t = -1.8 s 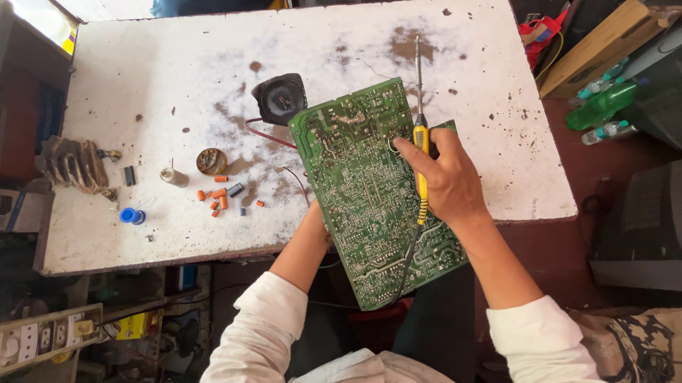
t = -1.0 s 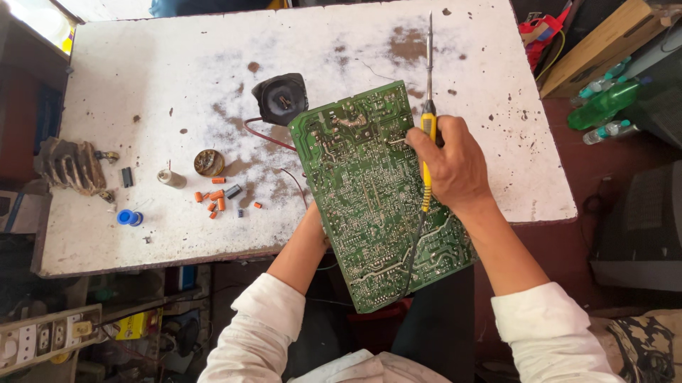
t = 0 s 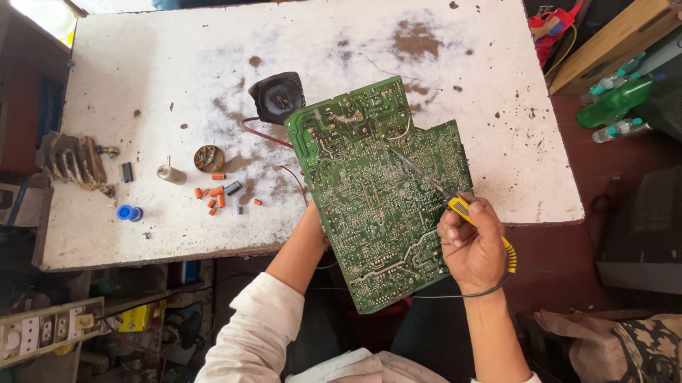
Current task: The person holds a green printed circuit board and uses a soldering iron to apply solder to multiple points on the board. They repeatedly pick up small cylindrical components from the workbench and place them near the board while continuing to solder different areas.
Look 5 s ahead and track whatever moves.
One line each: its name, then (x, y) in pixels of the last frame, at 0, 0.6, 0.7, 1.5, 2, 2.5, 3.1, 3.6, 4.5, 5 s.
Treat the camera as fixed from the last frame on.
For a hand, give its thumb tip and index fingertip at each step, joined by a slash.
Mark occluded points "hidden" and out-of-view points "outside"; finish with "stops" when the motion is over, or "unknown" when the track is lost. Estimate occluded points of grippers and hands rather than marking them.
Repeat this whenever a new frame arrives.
yellow-handled soldering iron: (457, 204) (455, 202) (454, 202) (450, 204) (450, 208) (448, 209) (430, 222) (433, 221) (437, 215) (435, 215)
right hand: (477, 207)/(461, 199) (474, 203)/(459, 197) (473, 202)/(459, 197) (466, 205)/(457, 198) (470, 209)/(458, 202) (465, 210)/(457, 207) (440, 229)/(439, 222) (445, 226)/(442, 221) (454, 220)/(448, 212) (451, 219)/(444, 213)

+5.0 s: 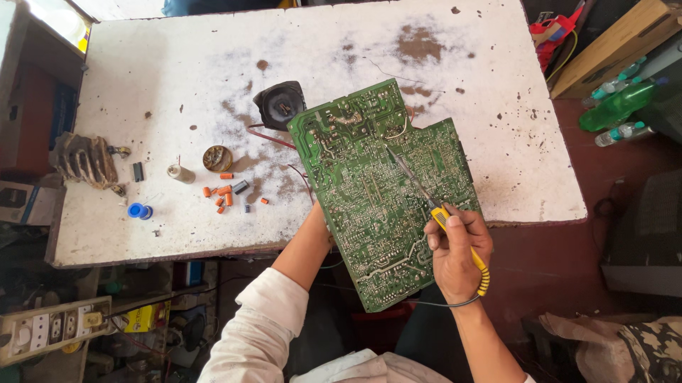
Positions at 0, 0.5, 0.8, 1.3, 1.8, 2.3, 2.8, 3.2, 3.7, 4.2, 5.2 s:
large green printed circuit board: hidden hidden hidden hidden hidden hidden hidden hidden hidden (405, 199) (494, 142)
yellow-handled soldering iron: (439, 214) (443, 208) (446, 204) (448, 221) (448, 219) (446, 220) (446, 219) (443, 221) (439, 221) (408, 290) (578, 318)
right hand: (454, 218)/(448, 213) (453, 215)/(451, 217) (456, 211)/(455, 213) (463, 226)/(460, 220) (463, 225)/(459, 217) (463, 224)/(457, 218) (463, 225)/(458, 218) (454, 228)/(452, 218) (449, 232)/(449, 219) (383, 321)/(398, 299) (581, 251)/(561, 235)

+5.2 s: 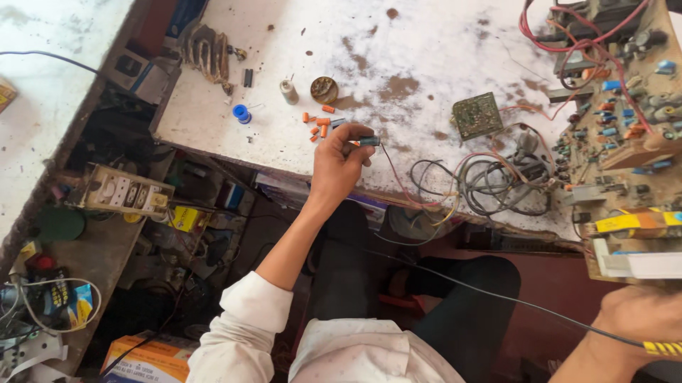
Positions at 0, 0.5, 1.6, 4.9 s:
large green printed circuit board: (634, 149) hidden (565, 160) hidden
yellow-handled soldering iron: (663, 348) hidden (671, 277) (549, 192)
dark teal cylindrical capacitor: (369, 140) (357, 130) (349, 132) (349, 132)
left hand: (371, 148)/(370, 134) (356, 136)/(358, 126) (543, 109)/(552, 104) unknown

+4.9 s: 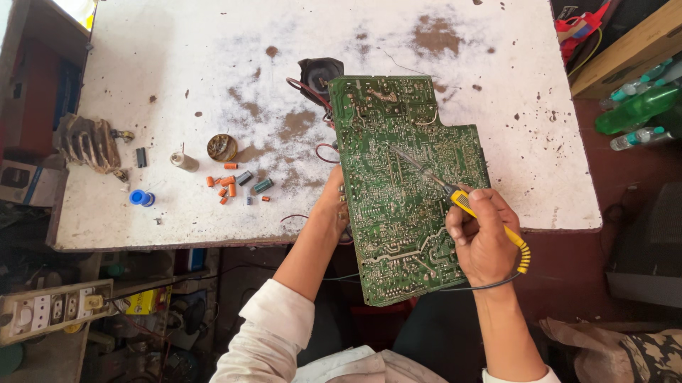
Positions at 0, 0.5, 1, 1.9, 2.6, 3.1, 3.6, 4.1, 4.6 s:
yellow-handled soldering iron: (459, 197) (452, 199) (429, 211) (421, 211) (416, 214) (414, 213) (429, 209) stops
right hand: (478, 193)/(461, 193) (467, 198)/(460, 188) (429, 222)/(428, 199) (414, 227)/(410, 206) (410, 230)/(401, 212) (407, 232)/(399, 212) (429, 219)/(431, 199) (435, 217)/(437, 198) (436, 213)/(438, 194)

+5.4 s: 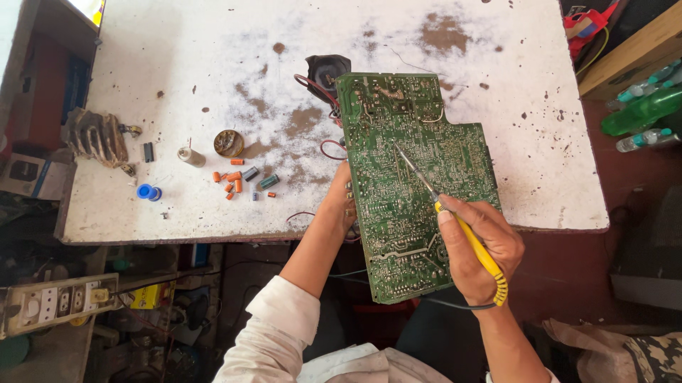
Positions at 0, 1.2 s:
large green printed circuit board: (418, 188) (428, 179)
yellow-handled soldering iron: (441, 207) (484, 250)
left hand: (376, 150)/(393, 155) (297, 169)/(297, 160)
right hand: (445, 213)/(448, 194) (417, 281)/(459, 259)

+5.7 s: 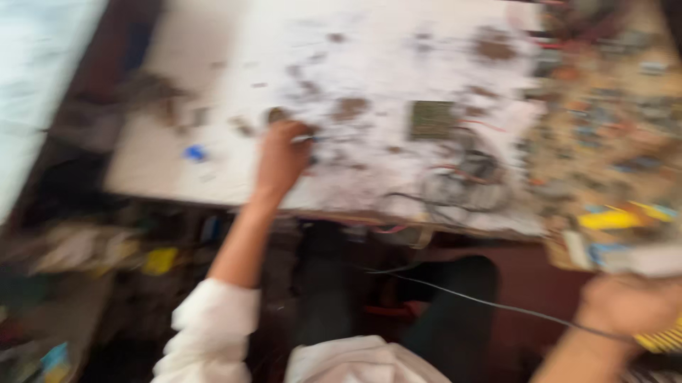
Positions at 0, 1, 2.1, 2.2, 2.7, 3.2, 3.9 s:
large green printed circuit board: hidden (617, 146) (445, 191) (451, 191) (463, 176) (455, 167) (442, 185)
yellow-handled soldering iron: hidden (670, 280) (461, 284) (480, 279) (380, 195) (287, 116) (410, 151)
left hand: (308, 144)/(313, 132) (533, 118)/(534, 100) (412, 143)/(431, 147) (415, 143)/(434, 147) (439, 133)/(446, 129) (426, 128)/(435, 126) (421, 140)/(435, 144)

